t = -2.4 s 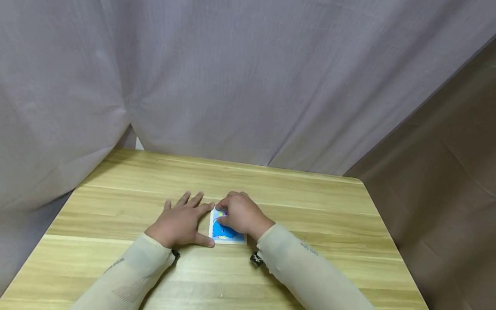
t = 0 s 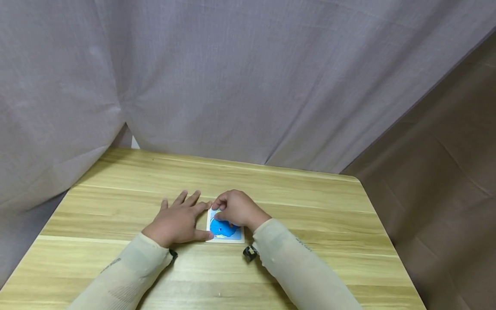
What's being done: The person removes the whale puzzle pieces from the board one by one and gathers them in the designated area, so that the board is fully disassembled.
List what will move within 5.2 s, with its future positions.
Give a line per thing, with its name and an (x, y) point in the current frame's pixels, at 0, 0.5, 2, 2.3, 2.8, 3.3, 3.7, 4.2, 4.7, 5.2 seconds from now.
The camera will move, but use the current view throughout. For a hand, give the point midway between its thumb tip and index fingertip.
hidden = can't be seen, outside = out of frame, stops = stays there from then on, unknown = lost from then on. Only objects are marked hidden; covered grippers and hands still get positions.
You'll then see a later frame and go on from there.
light blue corner puzzle piece with part of whale head: (215, 214) (215, 214) (214, 212) (214, 213) (214, 212) (214, 212) (214, 213) (215, 214) (228, 209) (248, 198)
right hand: (223, 214) (222, 214) (221, 213) (221, 212) (223, 211) (222, 210) (224, 210) (224, 209) (236, 203) (257, 192)

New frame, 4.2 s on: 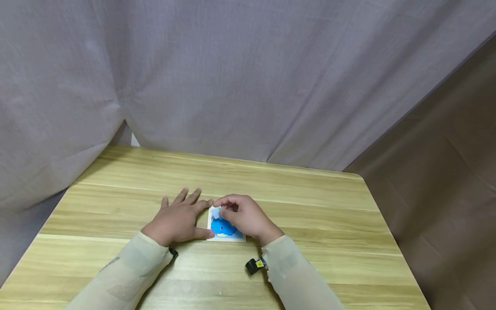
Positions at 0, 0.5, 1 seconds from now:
light blue corner puzzle piece with part of whale head: (216, 213) (229, 208) (249, 197)
right hand: (225, 208) (237, 202) (259, 191)

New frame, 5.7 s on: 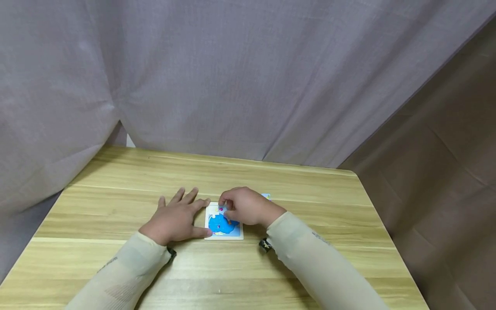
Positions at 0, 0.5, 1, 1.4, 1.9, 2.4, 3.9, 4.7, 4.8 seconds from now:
puzzle piece with pink spot: (222, 210) (222, 210) (222, 210) (222, 210) (222, 209) (223, 209) (224, 210) (239, 200) (242, 199)
right hand: (231, 209) (232, 209) (231, 211) (232, 209) (233, 208) (232, 209) (231, 206) (251, 196) (253, 196)

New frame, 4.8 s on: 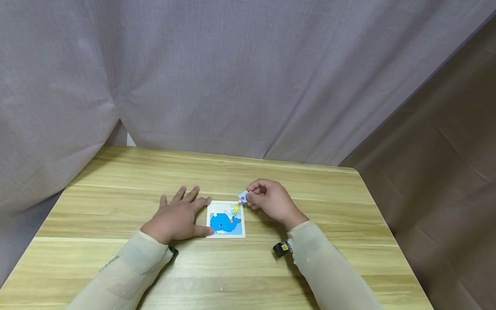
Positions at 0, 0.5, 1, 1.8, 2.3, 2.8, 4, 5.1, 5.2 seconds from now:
puzzle piece with pink spot: (243, 197) (261, 192) (274, 191) (284, 196) (284, 196) (284, 196) hidden (285, 196) (285, 196)
right hand: (255, 194) (272, 188) (285, 187) (295, 192) (297, 194) (296, 195) (273, 191) (244, 209) (244, 209)

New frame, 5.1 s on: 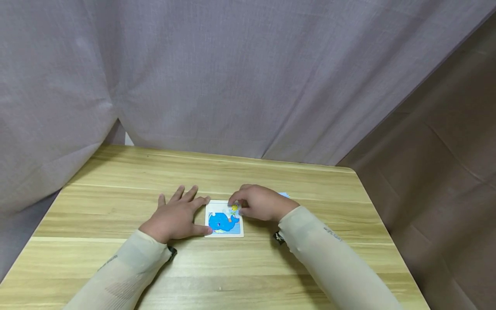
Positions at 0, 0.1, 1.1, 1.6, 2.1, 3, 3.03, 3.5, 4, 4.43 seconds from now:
puzzle piece with yellow sun: (234, 208) (234, 208) (234, 208) (234, 208) (235, 208) (236, 209) (236, 209) (254, 198) (275, 188) (289, 188)
right hand: (243, 208) (242, 209) (242, 210) (241, 207) (243, 209) (247, 204) (248, 204) (262, 194) (285, 185) (299, 183)

